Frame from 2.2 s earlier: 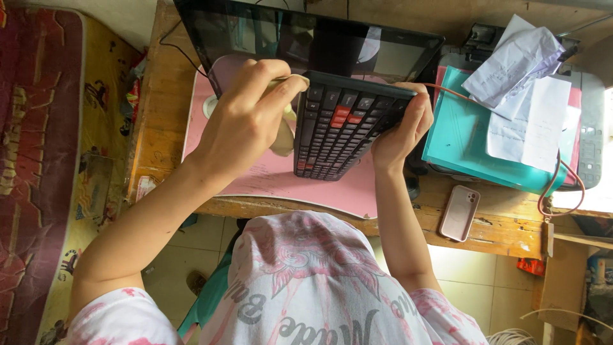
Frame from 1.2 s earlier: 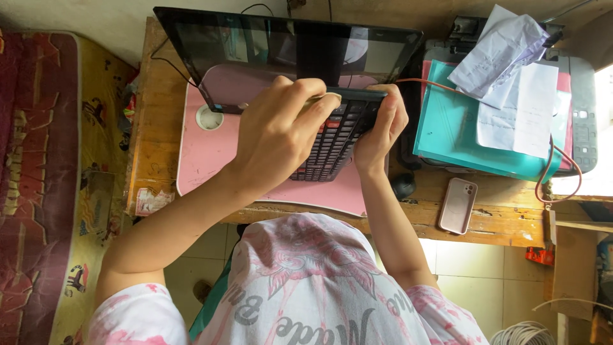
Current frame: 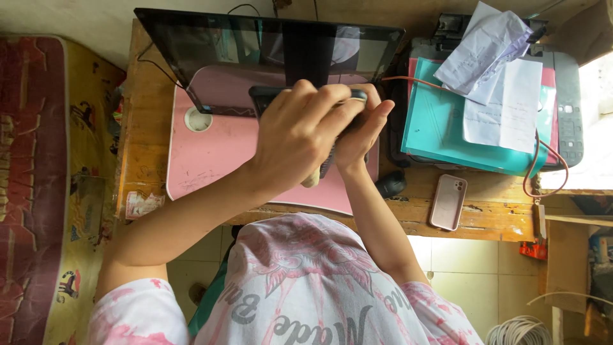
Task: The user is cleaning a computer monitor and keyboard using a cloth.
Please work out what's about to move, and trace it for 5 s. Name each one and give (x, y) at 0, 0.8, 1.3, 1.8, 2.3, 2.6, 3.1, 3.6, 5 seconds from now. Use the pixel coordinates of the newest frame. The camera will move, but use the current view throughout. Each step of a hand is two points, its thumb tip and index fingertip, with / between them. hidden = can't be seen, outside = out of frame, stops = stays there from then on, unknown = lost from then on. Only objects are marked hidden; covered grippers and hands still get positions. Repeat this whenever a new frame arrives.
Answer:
black keyboard with red keys: (306, 127) (307, 109) (321, 83) stops
pale yellow cloth: (311, 172) (338, 146) (304, 129) (305, 130) (304, 141) (313, 145) (311, 127) (320, 138) (309, 139)
left hand: (347, 123)/(357, 99) (347, 119)/(349, 86) (346, 85)/(343, 77) (356, 91)/(359, 77) (347, 100)/(350, 89) (338, 115)/(343, 106) (357, 84)/(347, 79) (347, 95)/(339, 96) (352, 83)/(330, 92)
right hand: (393, 105)/(345, 97) (375, 72)/(352, 68) (386, 74)/(366, 64) (393, 76)/(377, 61) (396, 75)/(377, 62) (399, 75)/(377, 66) (390, 80)/(373, 66) (393, 78)/(375, 65) (382, 82)/(369, 68)

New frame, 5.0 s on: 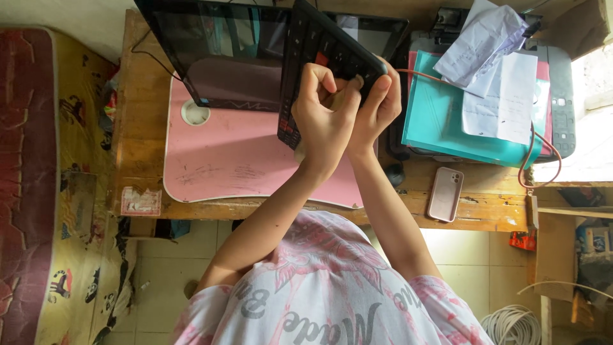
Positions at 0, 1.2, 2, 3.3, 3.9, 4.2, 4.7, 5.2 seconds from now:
pale yellow cloth: (311, 136) (314, 162) (303, 144) (324, 162) stops
left hand: (356, 78)/(334, 88) (330, 134)/(329, 130) (348, 107)/(348, 94) (327, 135)/(328, 128) (325, 137)/(326, 131) (319, 141)/(321, 135) (316, 150)/(319, 139) (307, 160)/(311, 151)
right hand: (386, 78)/(372, 62) (404, 76)/(385, 57) (401, 75)/(383, 57) (407, 70)/(385, 62) (405, 72)/(384, 61) (408, 70)/(385, 62) (409, 66)/(386, 60) (404, 64)/(382, 59)

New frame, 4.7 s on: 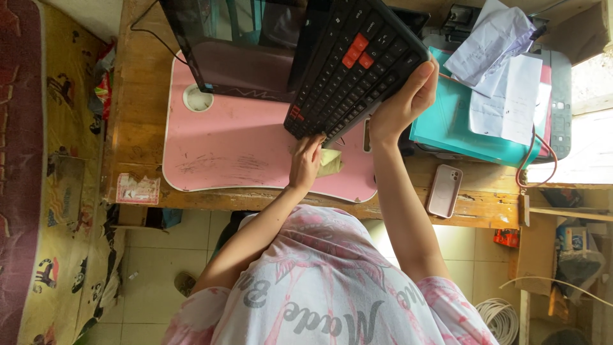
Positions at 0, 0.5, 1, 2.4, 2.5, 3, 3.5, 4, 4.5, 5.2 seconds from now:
black keyboard with red keys: (351, 73) (346, 72) (354, 73) (341, 74) (341, 74) (337, 67) (337, 66) (332, 66) (326, 58) (328, 58)
pale yellow cloth: (327, 161) (325, 160) (325, 158) (323, 116) (315, 126) (291, 153) (282, 124) (291, 105) (299, 91) (322, 87)
left hand: (319, 146)/(323, 135) (308, 156)/(311, 146) (333, 141)/(338, 131) (341, 125)/(341, 122) (318, 134)/(324, 138) (269, 148)/(270, 143) (297, 106)/(285, 96) (317, 77)/(320, 72) (356, 57)/(354, 49) (356, 68)/(357, 50)
right hand: (431, 66)/(405, 58) (426, 64)/(401, 57) (402, 43)/(397, 19) (405, 33)/(410, 12) (408, 32)/(410, 11) (405, 29)/(406, 8) (419, 33)/(396, 9) (401, 40)/(378, 17) (394, 45)/(372, 24) (392, 47)/(370, 25)

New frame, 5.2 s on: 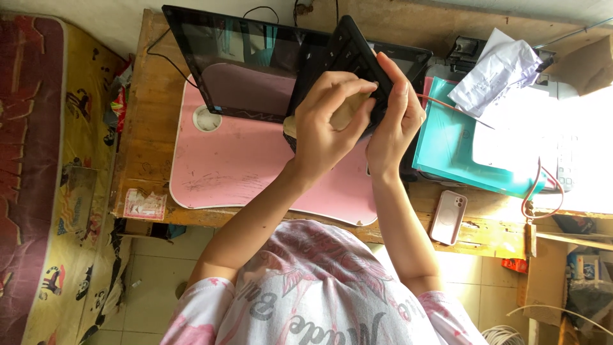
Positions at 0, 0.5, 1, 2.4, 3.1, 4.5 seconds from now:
black keyboard with red keys: (341, 86) (347, 93) (350, 96) (348, 87) (348, 91) (342, 101)
pale yellow cloth: (335, 115) (334, 137) (330, 131) (351, 140) (355, 140) (327, 137)
left hand: (368, 98)/(370, 83) (360, 87)/(360, 80) (358, 104)/(345, 105) (369, 93)/(371, 76) (361, 99)/(369, 85) (367, 110)/(368, 97)
right hand: (402, 80)/(382, 58) (374, 83)/(367, 70) (361, 92)/(372, 91) (411, 87)/(391, 54) (412, 92)/(392, 61) (389, 97)/(394, 67)

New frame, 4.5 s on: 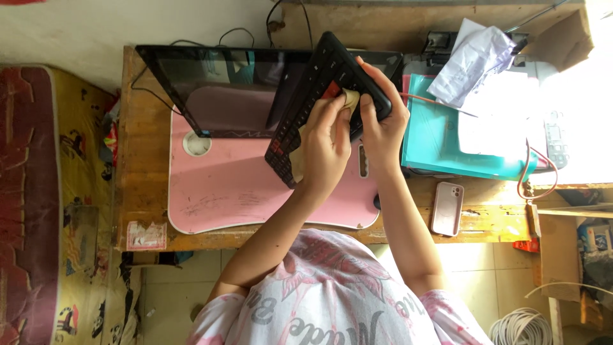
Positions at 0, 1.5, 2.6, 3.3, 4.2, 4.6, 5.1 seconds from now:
black keyboard with red keys: (321, 105) (336, 106) (335, 107) (331, 105) (329, 108) stops
pale yellow cloth: (311, 142) (332, 147) (329, 148) (324, 151) stops
left hand: (345, 111)/(345, 98) (358, 97)/(352, 91) (348, 102)/(337, 101) (352, 97)/(343, 97) stops
right hand: (366, 96)/(366, 66) (362, 100)/(366, 69) (358, 102)/(363, 69) (358, 101)/(360, 68) (356, 105)/(357, 70) stops

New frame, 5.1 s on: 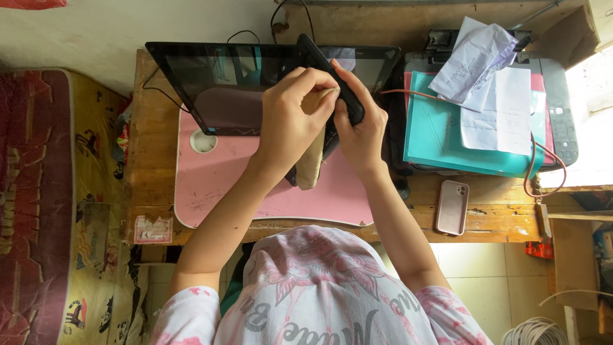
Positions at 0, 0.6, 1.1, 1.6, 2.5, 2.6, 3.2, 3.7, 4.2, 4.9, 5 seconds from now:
black keyboard with red keys: (318, 105) (326, 104) (335, 107) (335, 111) (333, 111) (333, 111) (333, 110) (328, 109) (327, 110) (330, 108) (331, 107)
pale yellow cloth: (312, 146) (304, 166) (308, 158) (313, 159) (314, 156) (314, 154) (315, 159) (309, 151) (309, 150) (308, 143) (310, 140)
left hand: (334, 90)/(330, 85) (316, 126)/(311, 124) (322, 112)/(322, 109) (349, 104)/(348, 97) (355, 103)/(350, 96) (352, 103)/(346, 100) (351, 99)/(347, 95) (346, 103)/(340, 99) (345, 103)/(338, 101) (372, 111)/(369, 105) (376, 109)/(373, 103)
right hand: (343, 104)/(341, 68) (359, 88)/(362, 63) (365, 98)/(377, 69) (371, 105)/(380, 75) (360, 108)/(371, 76) (360, 108)/(371, 76) (358, 106)/(371, 73) (355, 107)/(364, 74) (353, 110)/(363, 76) (384, 112)/(382, 78) (384, 114)/(382, 79)

